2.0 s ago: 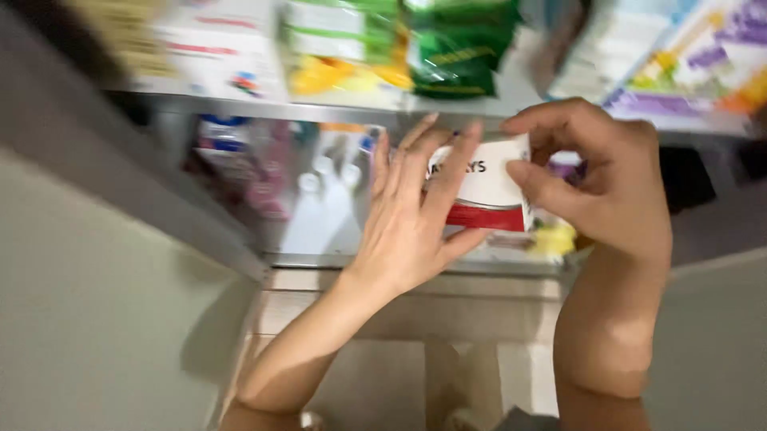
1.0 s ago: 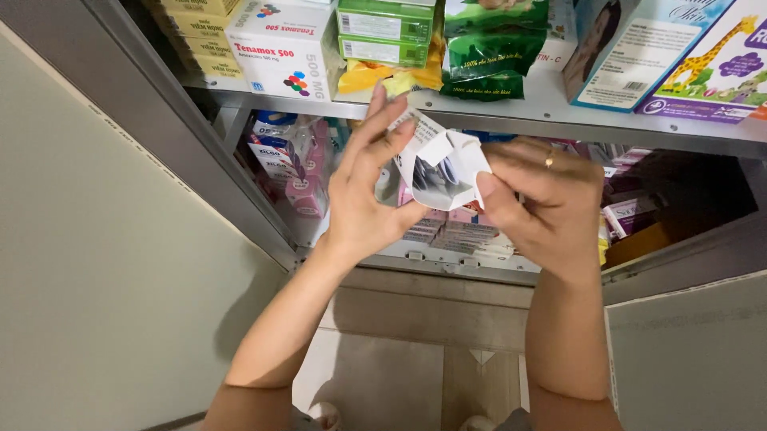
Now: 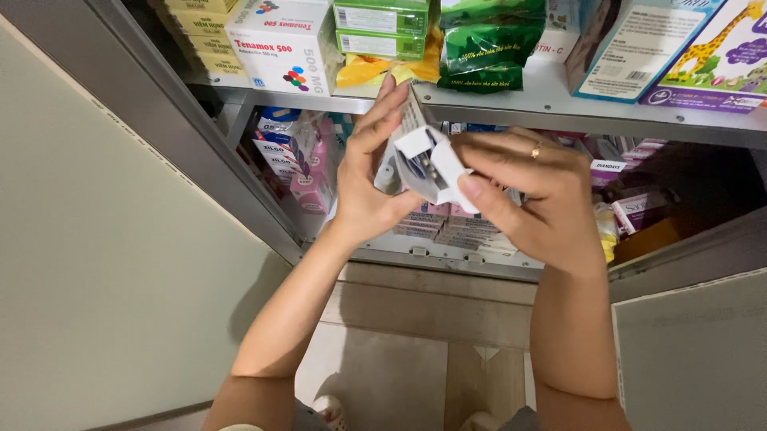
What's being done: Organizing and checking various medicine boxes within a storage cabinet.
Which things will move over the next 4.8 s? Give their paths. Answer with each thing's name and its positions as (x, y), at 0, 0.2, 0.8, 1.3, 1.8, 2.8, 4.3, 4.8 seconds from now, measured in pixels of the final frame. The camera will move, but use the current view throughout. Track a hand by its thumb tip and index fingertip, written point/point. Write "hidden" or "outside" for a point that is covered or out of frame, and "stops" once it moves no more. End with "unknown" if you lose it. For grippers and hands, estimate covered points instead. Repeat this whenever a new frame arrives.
white and red Diandays medicine box: (425, 153) (435, 142) (447, 133) (462, 123) (447, 121) (435, 123) (418, 126) (419, 128)
left hand: (439, 186)/(398, 120) (434, 176)/(406, 98) (447, 178)/(420, 104) (436, 177)/(355, 90) (434, 175)/(378, 85) (414, 163)/(401, 97) (388, 141)/(413, 114) (387, 148)/(414, 119)
right hand: (462, 180)/(459, 152) (479, 143)/(496, 83) (486, 134)/(509, 94) (538, 107)/(519, 96) (491, 113)/(479, 113) (457, 124)/(453, 89) (460, 126)/(414, 127) (450, 134)/(408, 122)

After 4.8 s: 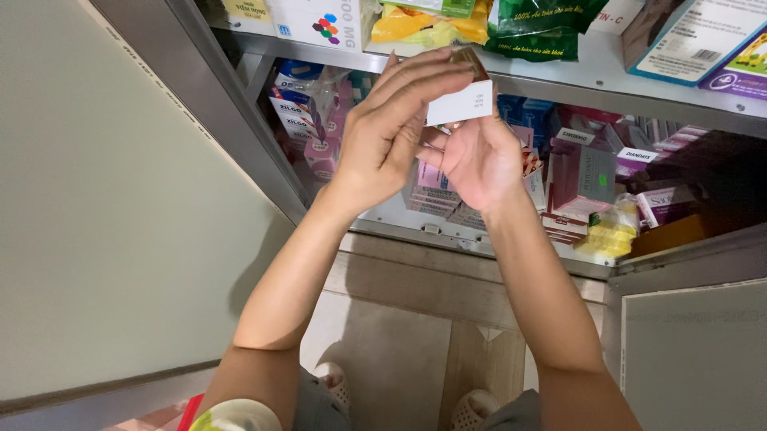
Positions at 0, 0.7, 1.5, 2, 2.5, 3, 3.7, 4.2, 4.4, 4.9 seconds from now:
white and red Diandays medicine box: (458, 91) (454, 90) (444, 61) (451, 58) (457, 71) (458, 76) (451, 74) (449, 76) (448, 67) (447, 63)
left hand: (423, 110)/(459, 78) (430, 101)/(443, 65) (450, 117)/(425, 48) (427, 96)/(399, 49) (434, 99)/(401, 58) (438, 103)/(403, 68) (431, 101)/(405, 68) (432, 101)/(404, 66) stops
right hand: (490, 102)/(442, 87) (495, 103)/(446, 76) (473, 117)/(472, 54) (478, 97)/(501, 43) (487, 90)/(502, 42) (490, 90)/(501, 31) (477, 87)/(504, 39) (472, 89)/(501, 37) (472, 89)/(499, 40) (471, 92)/(496, 44)

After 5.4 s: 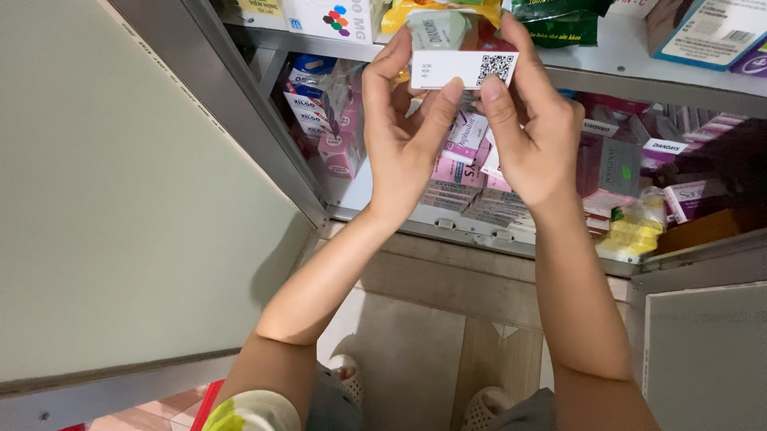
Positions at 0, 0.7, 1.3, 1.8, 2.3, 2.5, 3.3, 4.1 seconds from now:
white and red Diandays medicine box: (461, 54) (453, 56) (491, 89) (459, 85) (463, 106) (474, 112) (485, 154) (519, 170)
left hand: (453, 93)/(411, 52) (441, 93)/(414, 63) (456, 125)/(435, 65) (479, 147)/(430, 36) (479, 151)/(445, 59) (481, 156)/(460, 74) (466, 189)/(479, 96) (506, 212)/(511, 130)
right hand: (487, 82)/(514, 29) (491, 89)/(492, 64) (525, 90)/(585, 15) (505, 110)/(515, 56) (495, 124)/(514, 63) (486, 136)/(511, 66) (489, 148)/(475, 123) (522, 171)/(516, 132)

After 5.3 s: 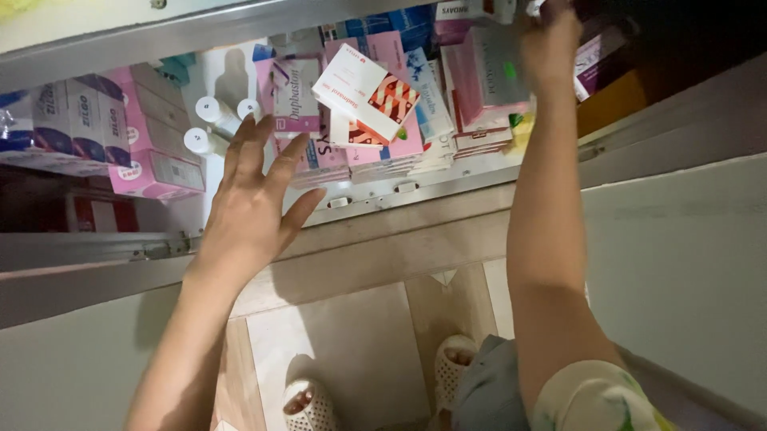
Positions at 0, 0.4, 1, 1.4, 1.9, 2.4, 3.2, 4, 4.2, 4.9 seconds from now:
white and red Diandays medicine box: (533, 8) hidden hidden hidden hidden hidden hidden hidden (315, 79) (315, 79)
pink and grey medicine box with green sticker: (493, 72) (493, 72) (493, 72) (493, 72) (493, 72) (493, 72) (493, 72) (456, 115) (370, 160) (233, 114)
left hand: (321, 194)/(304, 137) (324, 199)/(314, 141) (326, 211)/(316, 138) (291, 245)/(279, 152) (322, 254)/(302, 171) (345, 264)/(314, 182) (349, 212)/(354, 166) (374, 214)/(361, 136) (393, 222)/(342, 121) (272, 166)/(195, 114)
right hand: (524, 15)/outside (593, 11)/outside (450, 86)/(468, 89) (177, 186)/(179, 65) (137, 343)/(81, 220) (152, 241)/(154, 204) (475, 67)/(503, 48) (487, 131)/(480, 75) (399, 201)/(349, 121) (265, 165)/(234, 87)

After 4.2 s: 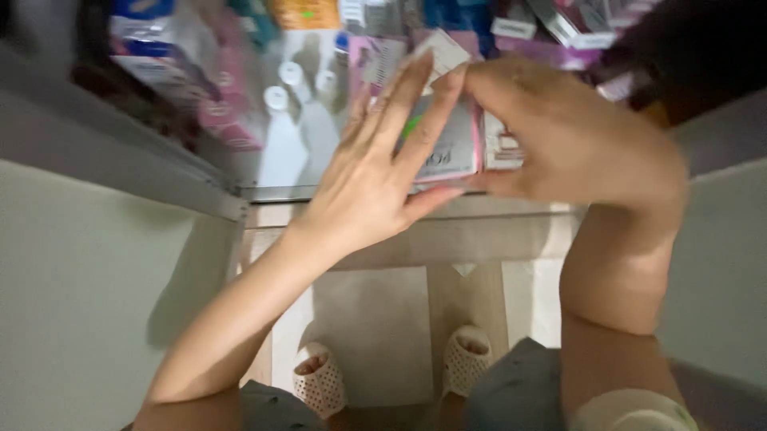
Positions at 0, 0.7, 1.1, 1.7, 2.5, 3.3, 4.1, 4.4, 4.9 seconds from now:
pink and grey medicine box with green sticker: (441, 138) (322, 70) (324, 75) (344, 87) (335, 79) (341, 84) (345, 92) stops
left hand: (454, 198)/(448, 85) (359, 123)/(329, 52) (363, 122)/(277, 39) (351, 125)/(316, 60) (363, 127)/(352, 83) (365, 137)/(367, 91) (371, 147)/(345, 78) (366, 148)/(339, 79) (356, 144)/(339, 81)
right hand: (468, 177)/(444, 91) (370, 113)/(376, 31) (425, 81)/(420, 4) (376, 143)/(374, 112) (373, 117)/(383, 80) (371, 111)/(368, 80) (382, 116)/(384, 79) (393, 129)/(379, 68) (392, 138)/(369, 77)

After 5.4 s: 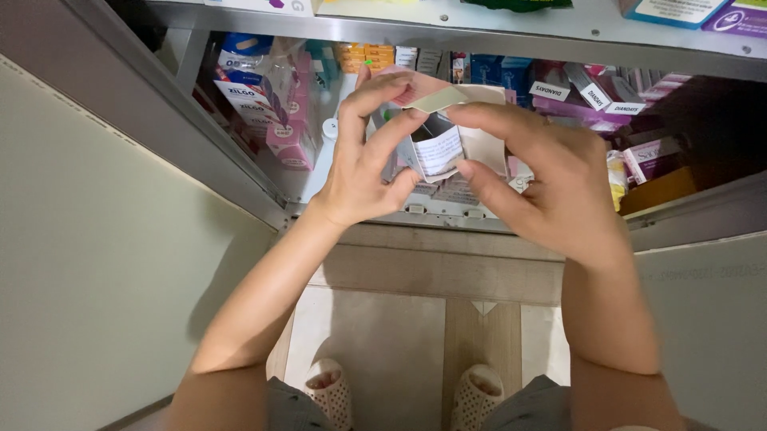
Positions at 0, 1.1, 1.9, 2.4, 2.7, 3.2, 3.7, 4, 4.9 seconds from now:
right hand: (464, 164)/(462, 114) (458, 165)/(455, 117) (452, 162)/(451, 114) stops

